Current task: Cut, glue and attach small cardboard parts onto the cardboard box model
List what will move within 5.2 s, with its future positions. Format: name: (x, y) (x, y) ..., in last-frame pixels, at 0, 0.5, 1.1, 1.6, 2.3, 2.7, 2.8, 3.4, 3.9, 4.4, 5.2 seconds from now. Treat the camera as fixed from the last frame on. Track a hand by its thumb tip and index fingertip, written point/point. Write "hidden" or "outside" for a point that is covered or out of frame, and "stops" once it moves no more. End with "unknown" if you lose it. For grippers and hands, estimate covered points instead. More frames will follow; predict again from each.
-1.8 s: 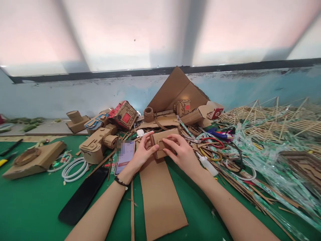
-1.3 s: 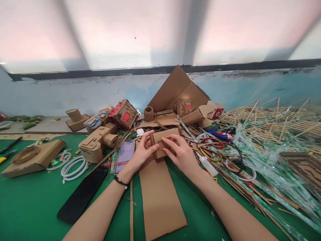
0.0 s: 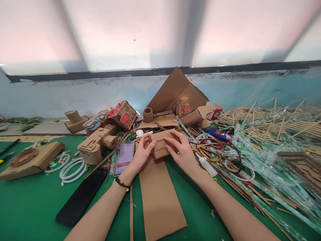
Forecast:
plain cardboard box model: (162, 143) (162, 143) (162, 143) (157, 139) (158, 138) (159, 138) (159, 138) stops
small white glue bottle: (208, 167) (208, 167) (208, 167) (208, 167) (202, 157) (201, 137) stops
left hand: (156, 140)/(152, 135) (156, 140)/(153, 136) (155, 140)/(153, 135) (151, 138)/(146, 131) (150, 138)/(146, 131) (151, 138)/(146, 131) (151, 138)/(146, 131) stops
right hand: (168, 145)/(164, 139) (170, 145)/(164, 139) (171, 143)/(166, 137) (188, 144)/(190, 149) (198, 152)/(202, 153) (196, 138)/(198, 136) (197, 137)/(198, 136) (196, 129)/(193, 130) (199, 129)/(200, 125) (199, 126)/(198, 132) (201, 130)/(198, 129)

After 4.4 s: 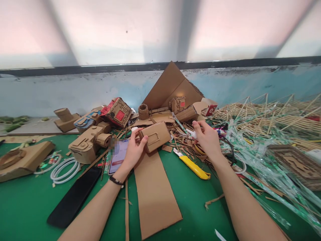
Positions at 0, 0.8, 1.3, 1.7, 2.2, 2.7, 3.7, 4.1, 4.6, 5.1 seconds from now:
small white glue bottle: (194, 135) (195, 133) (195, 133) (195, 133) (201, 128) (203, 128) (202, 128) stops
right hand: (194, 123)/(193, 128) (196, 126)/(193, 125) (197, 125)/(195, 121) (196, 123)/(197, 116) (192, 126)/(196, 125) (196, 124)/(196, 124) (191, 124)/(195, 127) (190, 125)/(195, 130) (193, 123)/(190, 126) (192, 128)/(190, 127)

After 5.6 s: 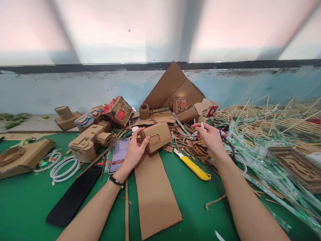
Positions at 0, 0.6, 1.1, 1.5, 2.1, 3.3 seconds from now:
small white glue bottle: (203, 128) (200, 131) (200, 131) (197, 132) (182, 146) (181, 145)
left hand: (149, 137)/(145, 129) (150, 137)/(145, 130) (149, 138)/(146, 130) (154, 142)/(148, 131) (168, 154)/(170, 144) (159, 147)/(163, 147)
right hand: (195, 127)/(193, 128) (191, 129)/(189, 128) (190, 127)/(192, 127) (186, 128)/(187, 131) (170, 148)/(174, 150) (166, 149)/(166, 148)

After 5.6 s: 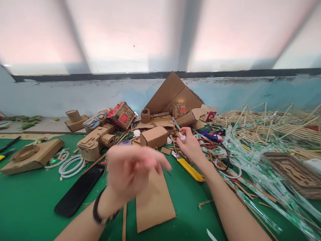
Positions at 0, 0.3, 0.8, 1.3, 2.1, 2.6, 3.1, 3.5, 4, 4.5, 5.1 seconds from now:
small thin cardboard frame: hidden (152, 151) (150, 156) (162, 156) (163, 156) (162, 156) (163, 157) (165, 155) (161, 156) stops
small white glue bottle: (183, 138) (181, 133) (178, 135) (177, 137) (193, 129) (190, 138) (202, 139) (198, 137) (186, 142) (192, 138) (193, 130)
left hand: (142, 146)/(149, 153) (146, 143)/(140, 152) (147, 153)/(143, 159) (160, 153)/(155, 160) (165, 154)/(161, 156) (164, 152)/(160, 158) (164, 152)/(160, 158) (164, 151)/(160, 158) stops
right hand: (179, 138)/(178, 134) (178, 136)/(178, 130) (175, 138)/(174, 131) (178, 133)/(179, 132) (197, 121)/(186, 129) (194, 127)/(195, 136) (196, 127)/(198, 135) (199, 126)/(199, 134) (190, 128)/(188, 134) (196, 126)/(194, 134) (201, 120)/(197, 118)

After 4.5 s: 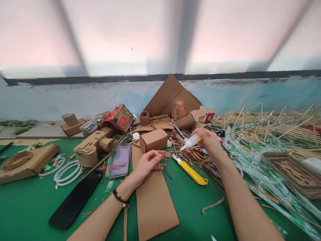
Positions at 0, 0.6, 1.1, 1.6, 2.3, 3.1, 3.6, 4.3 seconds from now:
small thin cardboard frame: (162, 160) (161, 158) (159, 161) (161, 161) (167, 162) (168, 155) (175, 163) (173, 162)
small white glue bottle: (193, 141) (194, 133) (192, 147) (211, 152) (195, 132) (186, 145) (182, 145) (179, 147)
left hand: (164, 154)/(160, 161) (162, 154)/(160, 160) (161, 154)/(158, 161) (161, 156)/(160, 161) (166, 156)/(164, 161) (168, 157)/(170, 157) stops
right hand: (197, 128)/(195, 136) (202, 123)/(197, 120) (201, 135)/(197, 128) (211, 129)/(203, 140) (195, 127)/(191, 134) (184, 133)/(185, 142) (180, 135)/(181, 141) (180, 136)/(181, 144)

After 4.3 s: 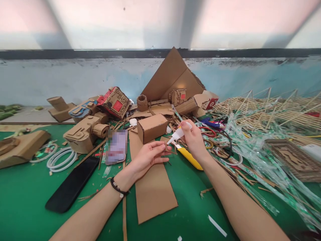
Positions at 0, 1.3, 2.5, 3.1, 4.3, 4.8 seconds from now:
right hand: (181, 121)/(181, 130) (182, 137)/(186, 136) (178, 124)/(181, 133) (179, 124)/(182, 132) (179, 124)/(183, 133) (184, 121)/(188, 131)

